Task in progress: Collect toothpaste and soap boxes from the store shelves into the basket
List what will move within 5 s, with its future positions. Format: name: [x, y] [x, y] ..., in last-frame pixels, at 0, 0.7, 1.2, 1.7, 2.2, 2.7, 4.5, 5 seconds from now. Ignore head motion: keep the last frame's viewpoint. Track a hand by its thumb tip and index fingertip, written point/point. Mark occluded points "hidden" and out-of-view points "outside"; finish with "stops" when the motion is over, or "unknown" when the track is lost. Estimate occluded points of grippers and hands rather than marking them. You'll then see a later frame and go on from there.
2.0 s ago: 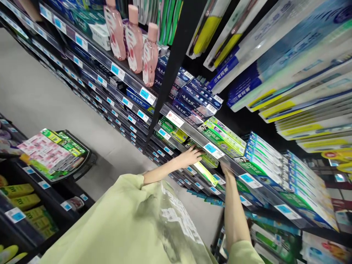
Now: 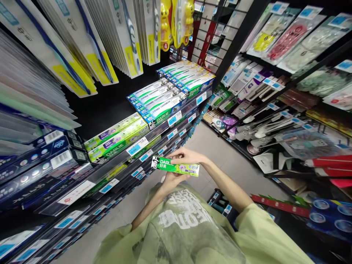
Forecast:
green Darlie toothpaste box with purple print: [175, 166] [167, 165] [193, 166] [198, 168] [186, 166] [177, 167] hidden hidden
right hand: [171, 163]/[165, 160] [175, 160]/[167, 157] [187, 175]/[194, 162] [191, 176]/[196, 162] [180, 166]/[185, 159] [180, 176]/[179, 166] unknown

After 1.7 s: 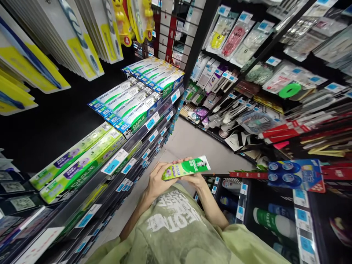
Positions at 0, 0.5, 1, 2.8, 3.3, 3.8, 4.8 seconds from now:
green Darlie toothpaste box with purple print: [186, 168] [174, 168] [165, 172] hidden hidden hidden hidden
left hand: [176, 176]/[174, 164] [178, 181]/[177, 176] [169, 184]/[169, 172] [135, 211]/[135, 198] unknown
right hand: [181, 178]/[183, 162] [168, 170]/[172, 161] [169, 179]/[167, 169] unknown

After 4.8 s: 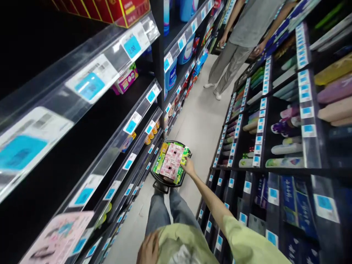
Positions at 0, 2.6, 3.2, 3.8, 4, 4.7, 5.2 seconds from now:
right hand: [182, 164]/[184, 157] outside/[119, 253] unknown

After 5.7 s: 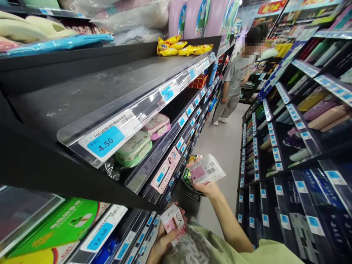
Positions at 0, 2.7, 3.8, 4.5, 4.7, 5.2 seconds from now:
pink Lux soap box: [174, 222] [190, 170] [199, 157] [195, 156] [195, 156] [205, 148]
left hand: [177, 231]/[178, 206] [185, 168]/[186, 165] [200, 169]/[185, 156] [193, 164]/[186, 159] [194, 163]/[187, 158] [201, 165]/[208, 158]

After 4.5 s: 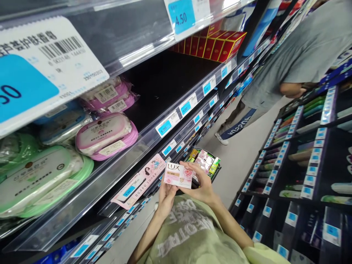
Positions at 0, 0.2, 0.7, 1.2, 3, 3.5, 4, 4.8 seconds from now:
pink Lux soap box: [179, 175] [179, 176] [192, 172] [183, 181] hidden hidden hidden [119, 63]
left hand: [173, 186]/[170, 171] [174, 185]/[170, 170] [181, 193]/[191, 192] [177, 190]/[171, 181] [181, 200]/[186, 200] [181, 201]/[185, 201] [181, 200]/[187, 200] [185, 197]/[190, 199]
right hand: [180, 185]/[189, 165] [180, 185]/[188, 165] [190, 184]/[198, 163] [178, 200]/[177, 169] unknown

